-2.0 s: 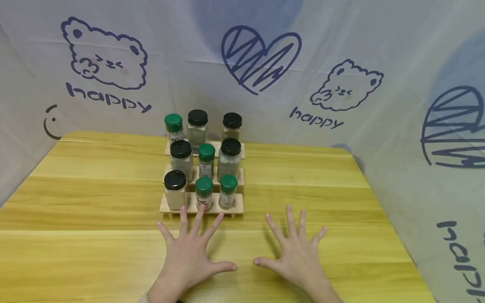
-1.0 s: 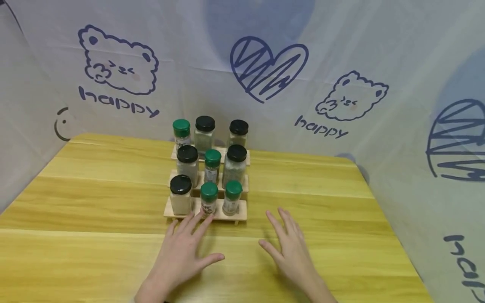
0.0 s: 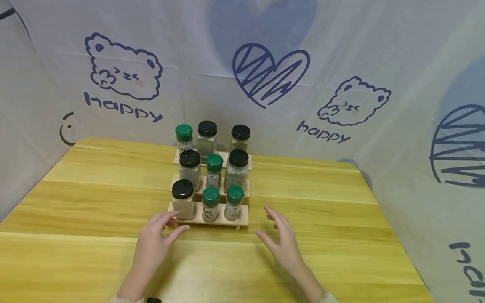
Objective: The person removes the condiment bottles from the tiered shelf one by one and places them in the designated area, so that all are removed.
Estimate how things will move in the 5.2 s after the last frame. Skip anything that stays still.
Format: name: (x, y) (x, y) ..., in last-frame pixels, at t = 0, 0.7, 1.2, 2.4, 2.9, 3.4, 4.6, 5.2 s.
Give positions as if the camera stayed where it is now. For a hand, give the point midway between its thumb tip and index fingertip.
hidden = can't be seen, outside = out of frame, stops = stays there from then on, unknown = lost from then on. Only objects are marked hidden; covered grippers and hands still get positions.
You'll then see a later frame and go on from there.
small green-capped spice bottle: (233, 203) (233, 203) (233, 203) (233, 204) (235, 205) (243, 204) (263, 196) (264, 186)
left hand: (186, 217) (172, 206) (175, 204) stops
right hand: (258, 216) (253, 215) (251, 213) (235, 196) (235, 198) (243, 195) (264, 188) (263, 178)

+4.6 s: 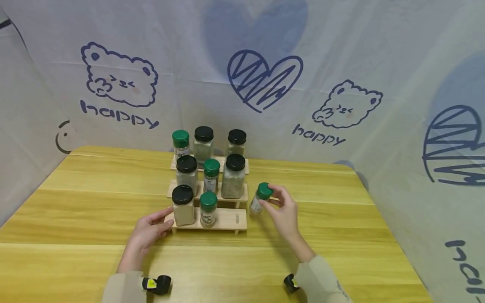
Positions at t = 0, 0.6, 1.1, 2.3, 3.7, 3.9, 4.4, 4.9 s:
small green-capped spice bottle: (261, 199) (261, 189) (258, 183) stops
right hand: (261, 191) (261, 181) (257, 175) (258, 176) (264, 194) (260, 197) (244, 202) (226, 203)

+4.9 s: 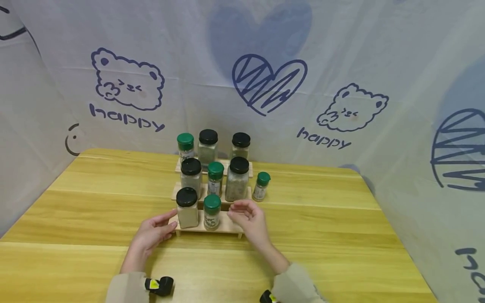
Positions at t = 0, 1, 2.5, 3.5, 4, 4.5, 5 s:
small green-capped spice bottle: (212, 212) (216, 212) (255, 213) (274, 201) (277, 196) (278, 192) (275, 189)
right hand: (230, 206) (218, 202) (258, 201) (274, 191) (277, 187) (278, 184) (275, 181)

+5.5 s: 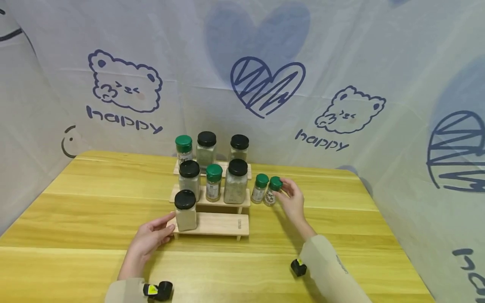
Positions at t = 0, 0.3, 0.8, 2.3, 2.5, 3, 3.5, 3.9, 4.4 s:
right hand: (273, 184) (277, 186) (278, 191) (246, 210) (240, 211) (225, 213) (209, 207) (201, 203) (193, 201)

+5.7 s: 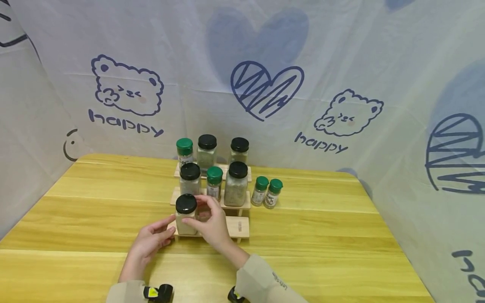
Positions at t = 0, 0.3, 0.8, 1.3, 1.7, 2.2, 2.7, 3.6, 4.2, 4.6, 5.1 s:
black-lidded jar of beige powder: (186, 215) (187, 215) (190, 215) (204, 214) (217, 215) (231, 216) (250, 215) (281, 212) (290, 204) (292, 197) (289, 194)
right hand: (189, 205) (189, 205) (193, 205) (207, 204) (220, 205) (234, 208) (253, 206) (283, 202) (291, 194) (292, 189) (288, 185)

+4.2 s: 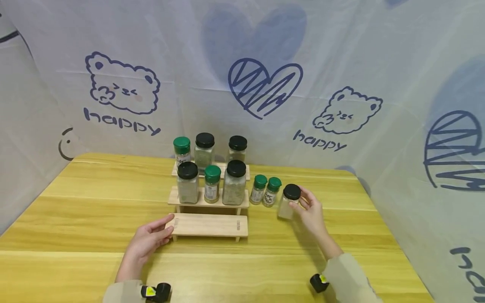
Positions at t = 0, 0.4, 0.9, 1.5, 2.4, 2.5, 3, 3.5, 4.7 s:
black-lidded jar of beige powder: (289, 202) (290, 196) (287, 192) stops
right hand: (289, 193) (290, 187) (287, 184) (287, 182) (290, 191) (290, 192) (287, 197) (279, 200) (252, 187)

